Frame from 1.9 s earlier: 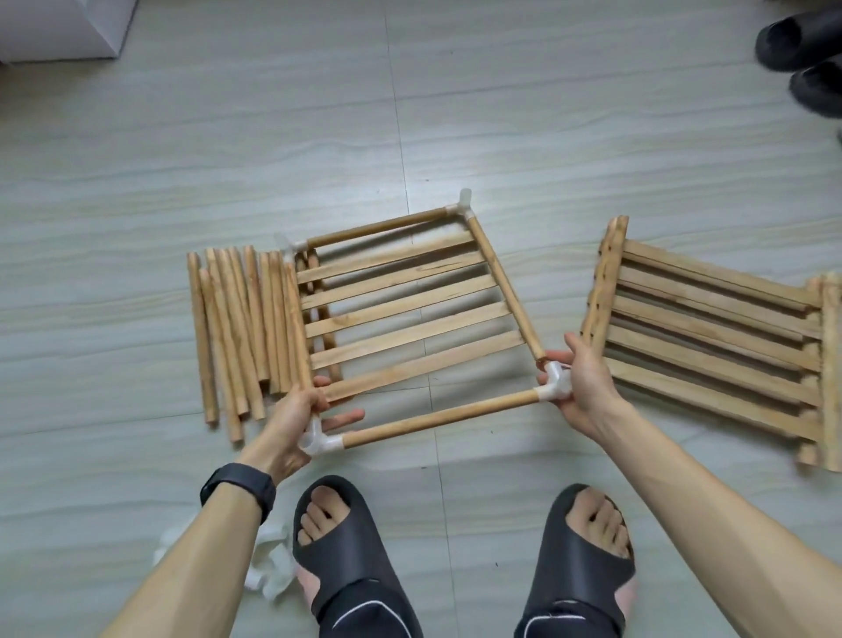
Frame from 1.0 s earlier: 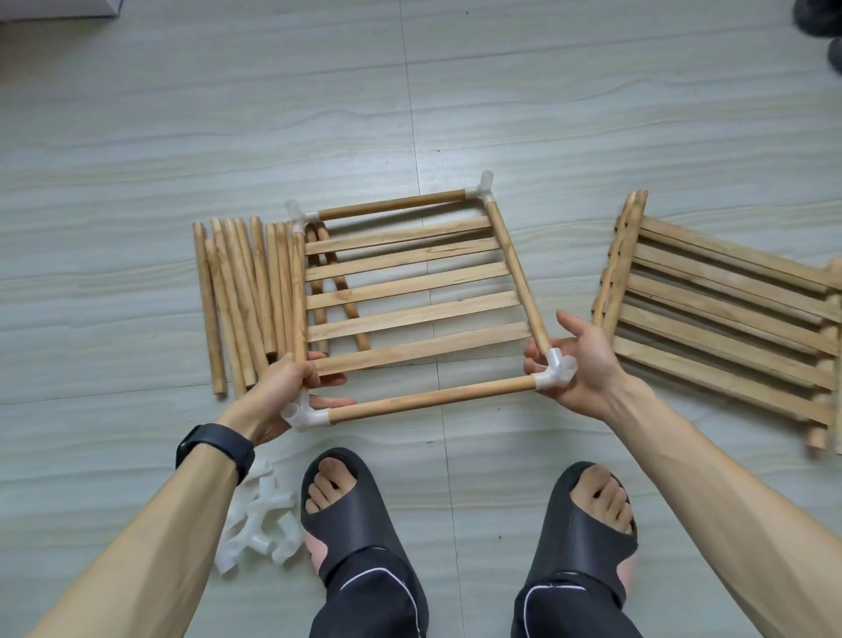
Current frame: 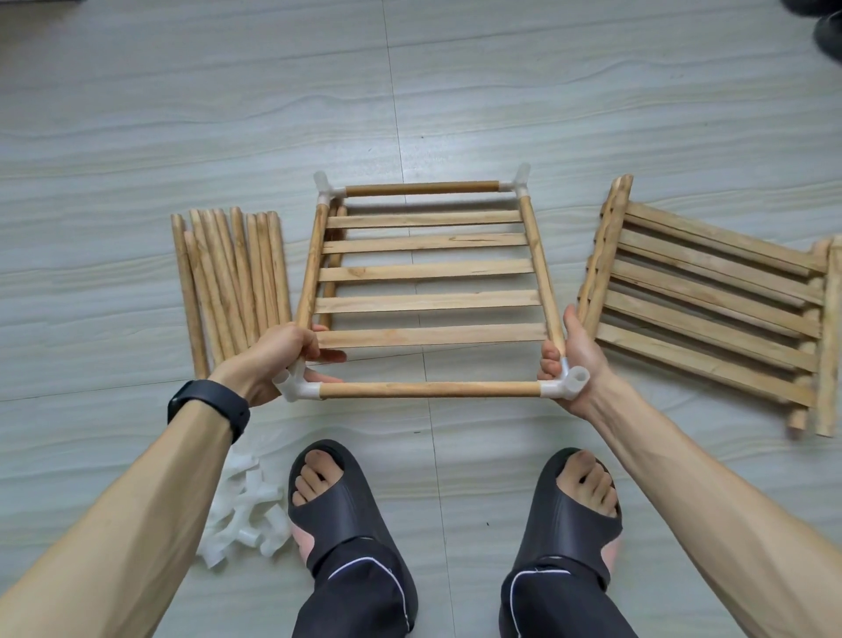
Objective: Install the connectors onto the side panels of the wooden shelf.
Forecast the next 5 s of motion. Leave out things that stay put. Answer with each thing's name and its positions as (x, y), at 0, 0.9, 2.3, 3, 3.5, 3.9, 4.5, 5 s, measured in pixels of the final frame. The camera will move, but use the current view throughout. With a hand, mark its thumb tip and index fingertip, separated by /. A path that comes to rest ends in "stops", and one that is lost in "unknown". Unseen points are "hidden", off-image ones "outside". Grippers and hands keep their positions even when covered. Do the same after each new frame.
slatted wooden shelf panel with white corner connectors: (426, 276) (474, 285) (472, 275) (463, 276) (449, 282) (440, 280) (432, 281) (432, 289)
left hand: (313, 357)/(327, 337) (458, 407)/(460, 335) (513, 406)/(523, 357) (497, 402)/(518, 356) (502, 405)/(520, 342) (504, 413)/(513, 343) (536, 332)/(502, 342) (540, 340)/(502, 352)
right hand: (569, 303)/(544, 340) (600, 331)/(577, 359) (584, 334)/(543, 356) (582, 344)/(536, 378) (578, 361)/(529, 374) (523, 373)/(514, 374) (554, 343)/(546, 365) (584, 381)/(542, 378)

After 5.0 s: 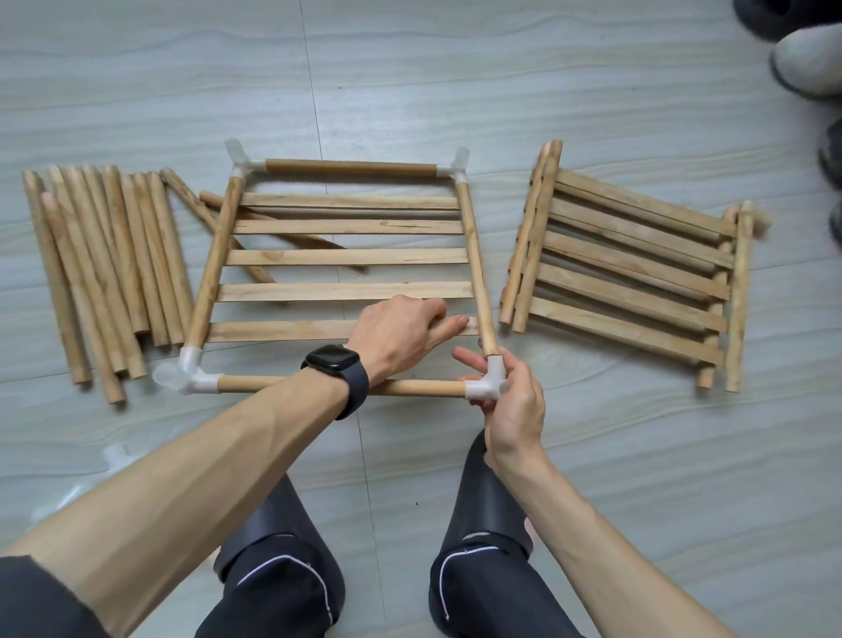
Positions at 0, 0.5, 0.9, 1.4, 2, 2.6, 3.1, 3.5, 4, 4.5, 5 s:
slatted wooden shelf panel with white corner connectors: (346, 260) (345, 264) (347, 266) (363, 266) (356, 245) (365, 237) (386, 215) (430, 208) (389, 230) (376, 206) (370, 209)
round wooden rod: (284, 232) (284, 232) (284, 232) (284, 232) (284, 232) (284, 232) (284, 232) (284, 232) (241, 264) (204, 257) (204, 257)
round wooden rod: (220, 230) (220, 230) (220, 230) (220, 230) (220, 230) (220, 230) (220, 230) (220, 230) (199, 228) (189, 253) (189, 253)
left hand: (465, 314)/(428, 327) (463, 309)/(431, 322) (461, 312)/(438, 328) (461, 324)/(441, 343) (334, 364)/(341, 322) (350, 343)/(348, 312) (289, 293)/(284, 298) (290, 191)/(292, 168) (246, 246)/(252, 252) (247, 242)/(271, 249) (194, 248)/(257, 245)
right hand: (508, 355)/(466, 354) (502, 332)/(475, 360) (495, 335)/(485, 362) (497, 341)/(476, 372) (489, 314)/(509, 304) (442, 338)/(446, 320) (465, 319)/(468, 297) (494, 317)/(494, 285) (464, 352)/(457, 315) (437, 323)/(443, 293) (415, 325)/(423, 274)

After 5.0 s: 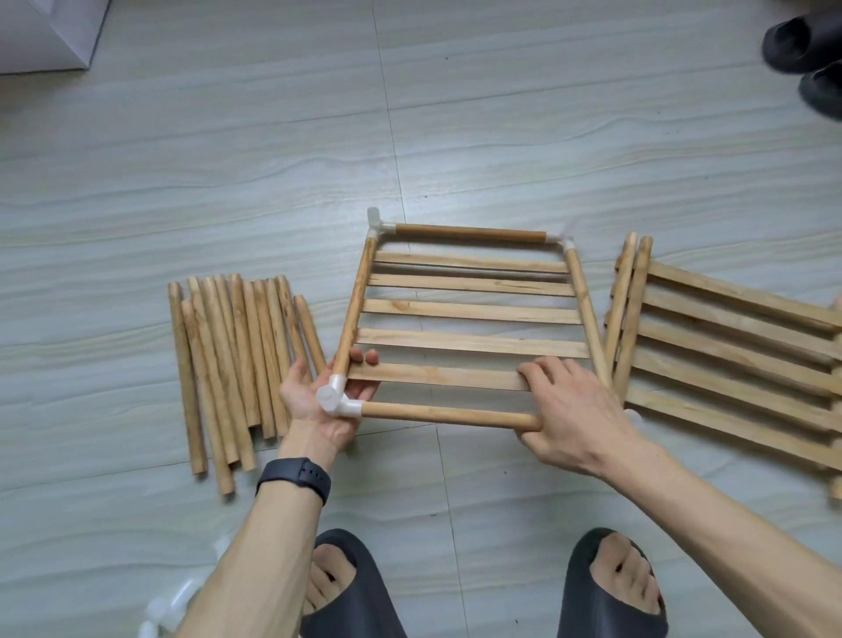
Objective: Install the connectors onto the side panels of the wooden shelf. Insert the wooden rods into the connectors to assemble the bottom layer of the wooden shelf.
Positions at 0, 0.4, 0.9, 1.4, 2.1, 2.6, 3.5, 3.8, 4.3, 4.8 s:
slatted wooden shelf panel with white corner connectors: (471, 316) (477, 317) (471, 311) (480, 332) (467, 385) stops
round wooden rod: (317, 355) (317, 355) (317, 355) (317, 355) (317, 355) (340, 391) (404, 238) (372, 234) (335, 236) (340, 243)
left hand: (310, 350)/(360, 344) (316, 360)/(362, 348) (319, 364)/(358, 349) (363, 401)/(362, 398) (321, 406)/(307, 414) (353, 422)/(334, 433) (396, 373)/(373, 329) (397, 372)/(373, 330) (396, 373)/(370, 331) (391, 368)/(375, 327)
right hand: (515, 425)/(518, 372) (624, 371)/(589, 369) (642, 360)/(578, 354) (593, 390)/(586, 390) (463, 471)/(467, 406) (475, 483)/(473, 466) (407, 199)/(416, 222) (371, 201)/(388, 226) (323, 211)/(361, 230) (338, 240)/(359, 254)

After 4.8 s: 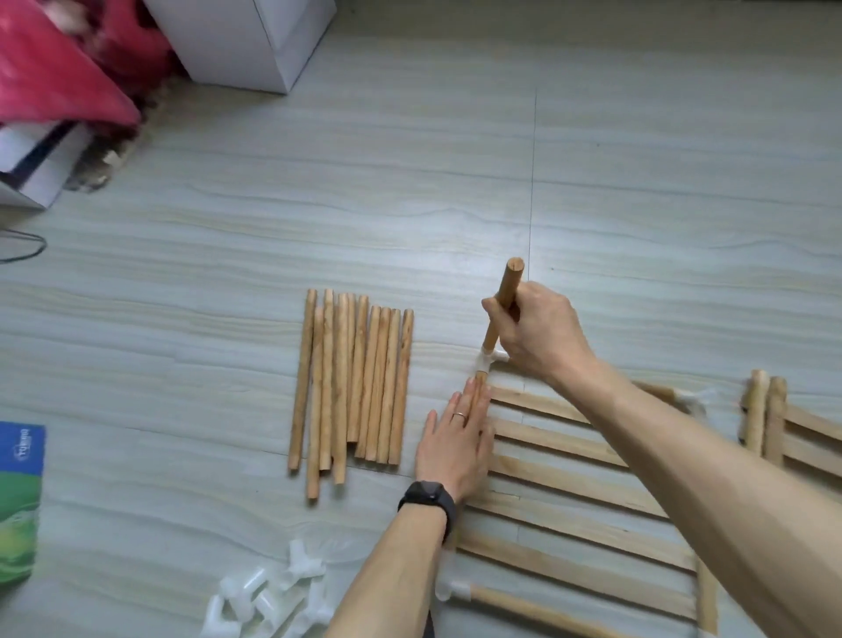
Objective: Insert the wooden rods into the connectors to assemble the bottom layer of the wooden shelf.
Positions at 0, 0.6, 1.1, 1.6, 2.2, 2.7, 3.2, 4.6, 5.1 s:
round wooden rod: (501, 309) (473, 202) stops
round wooden rod: (401, 387) (413, 386) (550, 426) outside (822, 375) (730, 401) (747, 337) (721, 221) (721, 221)
round wooden rod: (388, 385) (388, 385) (388, 385) (388, 385) (388, 385) (388, 385) (388, 385) (420, 380) (598, 437)
left hand: (489, 426)/(483, 382) (410, 429)/(396, 438) (502, 484)/(492, 476) (609, 487)/(589, 416) (603, 491)/(578, 421) (604, 492)/(578, 422) (604, 493)/(578, 422) (419, 407)/(406, 420) (507, 481)/(492, 422)
right hand: (489, 300)/(501, 316) (503, 526)/(505, 441) (570, 394)/(550, 408) outside outside/(840, 367) (718, 399)/(731, 400) (774, 306)/(757, 346) (524, 470)/(520, 416) (593, 382)/(573, 425)

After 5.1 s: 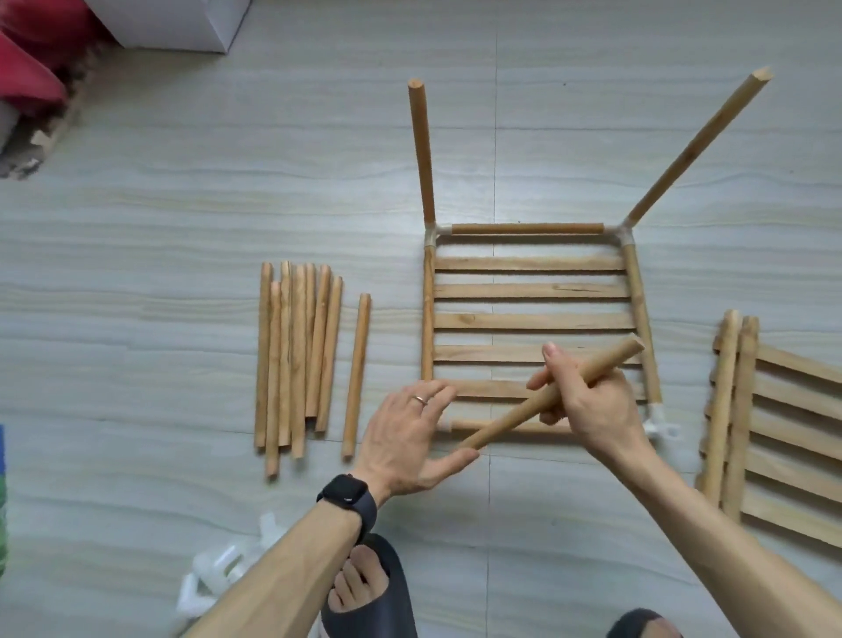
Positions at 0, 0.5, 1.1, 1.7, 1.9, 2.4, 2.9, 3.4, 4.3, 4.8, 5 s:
round wooden rod: (553, 393) (480, 407) (437, 420) (414, 417) (388, 413) stops
round wooden rod: (357, 376) (357, 376) (357, 376) (357, 376) (357, 376) (383, 295) (750, 361) (801, 427) (803, 456) (714, 467) (712, 466)
left hand: (473, 445)/(458, 387) (442, 427)/(434, 371) (440, 421)/(431, 370) (433, 420)/(431, 370) (398, 404)/(389, 355) (392, 277)/(385, 305) (719, 392)/(672, 384) (597, 433)/(594, 382) stops
right hand: (548, 336)/(533, 383) (466, 375)/(476, 410) (431, 397)/(455, 421) (394, 415)/(424, 416) (440, 439)/(443, 398) (486, 463)/(467, 403) (790, 300)/(733, 334) (808, 407)/(787, 415) (824, 436)/(806, 448) (698, 447)/(677, 448) (696, 446)/(679, 448)

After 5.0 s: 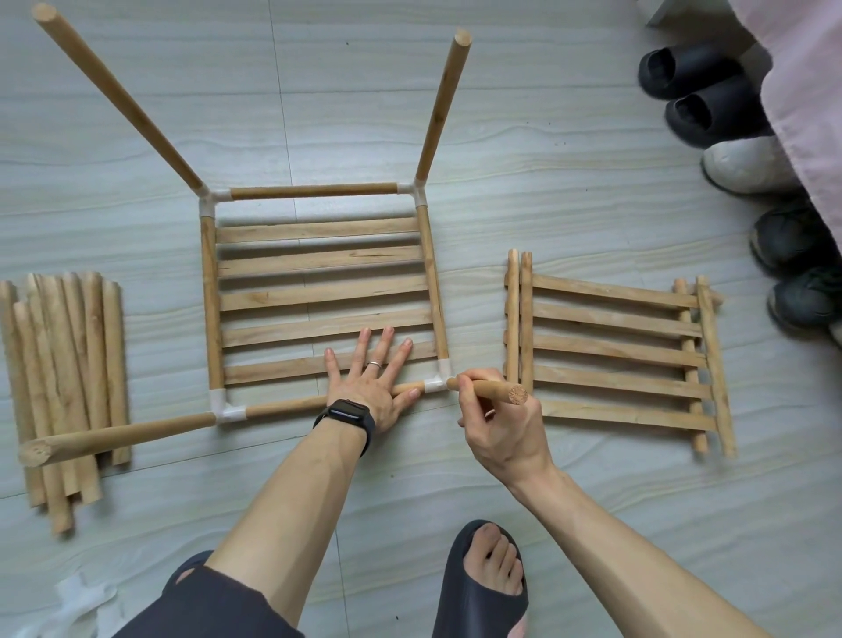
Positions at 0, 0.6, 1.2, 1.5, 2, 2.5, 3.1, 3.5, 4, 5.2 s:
white plastic connector: hidden hidden hidden hidden hidden (56, 539) outside outside (25, 195) (28, 209)
left hand: (417, 385)/(406, 338) (356, 369)/(345, 320) (321, 397)/(294, 353) (310, 402)/(301, 380) (66, 556)/(41, 548) (37, 527)/(41, 539) outside outside outside outside/(3, 199)
right hand: (467, 375)/(461, 379) (449, 409)/(473, 405) (356, 400)/(358, 355) (357, 401)/(359, 360) (283, 470)/(258, 416) (312, 539)/(276, 489) outside outside (81, 243)/(28, 162) (84, 179)/(32, 128)

